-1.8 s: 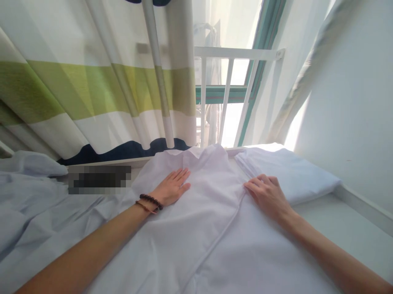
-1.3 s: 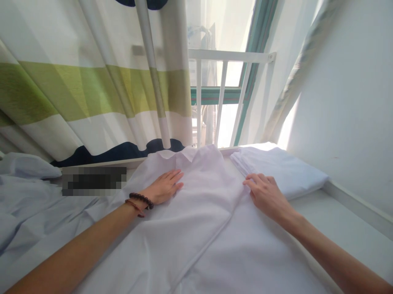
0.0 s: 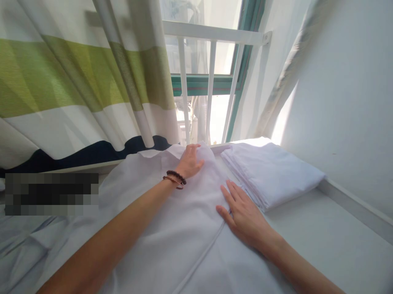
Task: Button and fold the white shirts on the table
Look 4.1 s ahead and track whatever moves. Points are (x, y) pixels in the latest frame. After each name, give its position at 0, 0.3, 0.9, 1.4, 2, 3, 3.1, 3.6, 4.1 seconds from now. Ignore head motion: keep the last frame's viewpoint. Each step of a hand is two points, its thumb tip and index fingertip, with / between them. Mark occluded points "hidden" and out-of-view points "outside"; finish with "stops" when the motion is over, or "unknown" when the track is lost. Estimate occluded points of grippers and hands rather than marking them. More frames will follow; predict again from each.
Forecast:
white button-up shirt: (172, 225) (171, 237) (153, 274) (150, 282) outside (159, 263) (159, 260) (166, 242) (166, 243)
left hand: (202, 160)/(201, 146) (182, 214)/(185, 194) (125, 236)/(126, 233) outside outside outside/(132, 275) outside/(138, 271) outside/(126, 283) outside/(126, 284)
right hand: (218, 207)/(221, 187) (218, 210)/(221, 188) (197, 234)/(190, 220) outside outside (160, 219)/(168, 193) (147, 232)/(155, 204) (187, 182)/(190, 170) (194, 173)/(198, 163)

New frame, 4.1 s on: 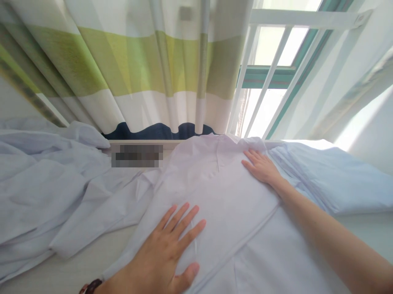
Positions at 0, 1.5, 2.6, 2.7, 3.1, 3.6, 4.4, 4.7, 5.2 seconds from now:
white button-up shirt: (222, 210) (222, 220) (224, 218) (225, 216) (222, 215) (221, 216) (225, 197) (228, 190) (227, 185)
left hand: (192, 263)/(208, 225) (215, 283)/(226, 237) (216, 225)/(218, 199) (216, 221)/(217, 197) (215, 229)/(215, 200) (212, 225)/(216, 199) (263, 140)/(257, 139) (265, 135)/(261, 134) (263, 130)/(259, 126)
right hand: (244, 160)/(245, 152) (225, 186)/(225, 171) (253, 172)/(255, 162) (254, 172)/(255, 163) (254, 173)/(254, 164) (253, 172)/(254, 162) (296, 188)/(278, 177) (301, 185)/(285, 178) (300, 186)/(287, 182)

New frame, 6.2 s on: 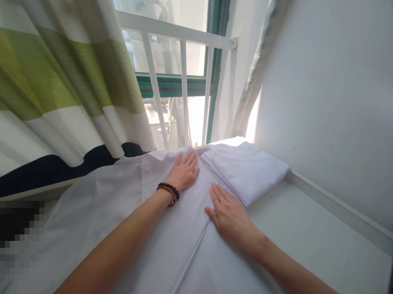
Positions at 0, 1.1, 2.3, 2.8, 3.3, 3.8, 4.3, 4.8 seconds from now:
white button-up shirt: (150, 230) (141, 253) (144, 263) (144, 265) (144, 266) (143, 265) (135, 262) (153, 248)
left hand: (198, 168)/(198, 158) (172, 210)/(171, 190) (146, 271)/(157, 233) unknown

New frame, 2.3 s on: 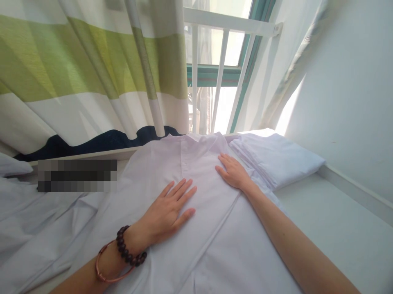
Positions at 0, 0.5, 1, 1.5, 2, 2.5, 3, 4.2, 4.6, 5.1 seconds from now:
white button-up shirt: (187, 208) (187, 209) (187, 210) (187, 209) (181, 206) (187, 206) (187, 205) (153, 219) (171, 213) (180, 202)

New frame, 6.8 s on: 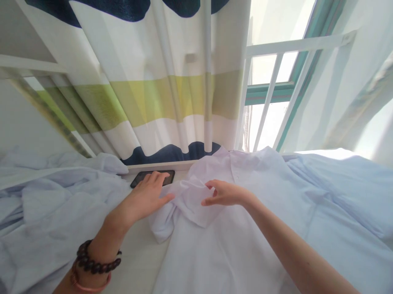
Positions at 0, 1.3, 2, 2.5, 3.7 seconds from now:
left hand: (173, 193)/(169, 177) (185, 203)/(195, 190) (169, 191)/(174, 191) (179, 184)/(180, 183) (172, 197)/(174, 192)
right hand: (203, 203)/(205, 191) (231, 194)/(234, 196) (277, 196)/(280, 193) (231, 222)/(228, 212) (253, 157)/(260, 161)

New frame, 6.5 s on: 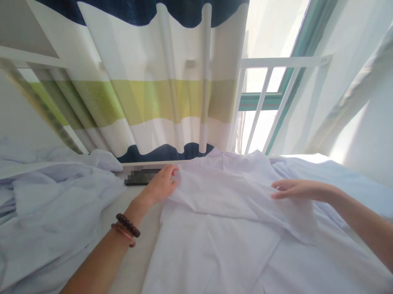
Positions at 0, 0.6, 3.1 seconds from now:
white button-up shirt: (226, 225) (227, 229) (220, 217)
left hand: (175, 179)/(180, 170) (170, 200)/(172, 196) (165, 203)/(173, 199)
right hand: (270, 194)/(269, 193) (295, 202)/(302, 202) (194, 159)/(194, 157)

